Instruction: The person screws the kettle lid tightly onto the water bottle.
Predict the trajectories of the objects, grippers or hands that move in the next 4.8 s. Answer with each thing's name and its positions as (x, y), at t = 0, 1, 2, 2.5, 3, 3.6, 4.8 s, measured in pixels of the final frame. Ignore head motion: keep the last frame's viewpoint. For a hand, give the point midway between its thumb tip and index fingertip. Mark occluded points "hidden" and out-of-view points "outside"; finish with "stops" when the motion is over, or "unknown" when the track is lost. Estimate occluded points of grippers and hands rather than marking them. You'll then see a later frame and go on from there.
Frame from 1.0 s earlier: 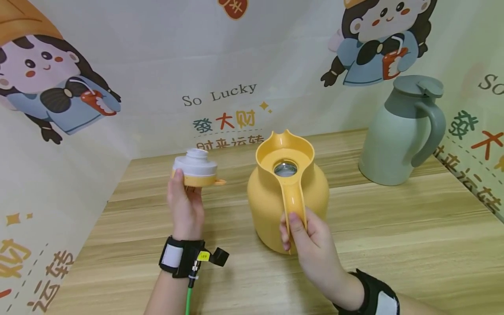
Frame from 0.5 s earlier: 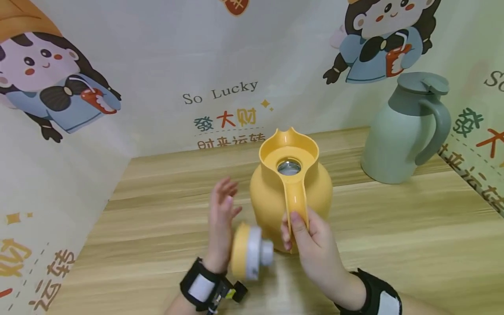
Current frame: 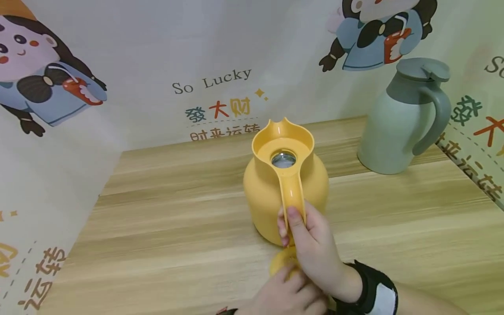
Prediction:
yellow and white kettle lid: (262, 262) (299, 293) (283, 286) (262, 275) (242, 253) (228, 220) (223, 151)

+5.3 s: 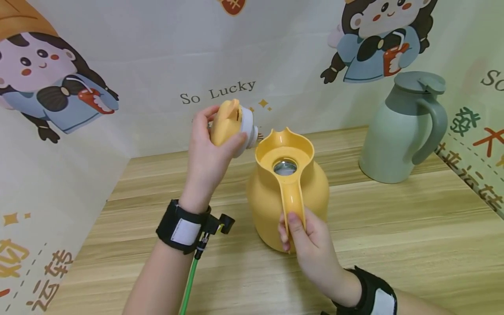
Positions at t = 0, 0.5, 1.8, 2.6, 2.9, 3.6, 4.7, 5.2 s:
yellow and white kettle lid: (233, 127) (266, 120) (288, 150) (293, 150) stops
left hand: (229, 123) (264, 119) (289, 151) (293, 155) (285, 155) (295, 154) (293, 156) (292, 158)

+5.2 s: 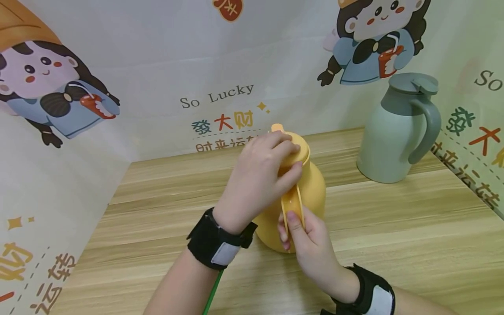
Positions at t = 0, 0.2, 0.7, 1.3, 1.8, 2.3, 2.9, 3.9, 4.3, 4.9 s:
left hand: (289, 158) (290, 160) (291, 154) (290, 160) (294, 154) (307, 159) (310, 160) (284, 148) (282, 146) (279, 146)

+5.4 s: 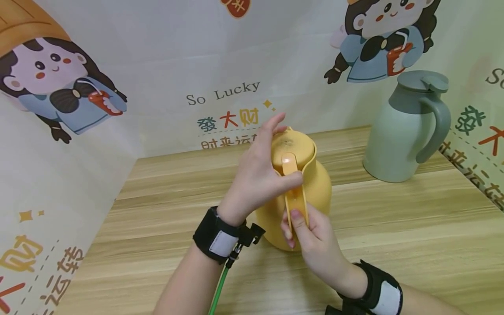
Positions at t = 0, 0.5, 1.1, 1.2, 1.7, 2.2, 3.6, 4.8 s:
yellow and white kettle lid: (292, 149) (290, 149) (288, 148) (288, 148) (288, 148) (288, 148) (337, 103) (348, 89)
yellow thermos kettle: (292, 192) (293, 192) (292, 193) (292, 193) (290, 193) (290, 191) (332, 149) (341, 133)
left hand: (285, 145) (280, 148) (248, 156) (250, 161) (248, 176) (264, 200) (301, 159) (314, 152)

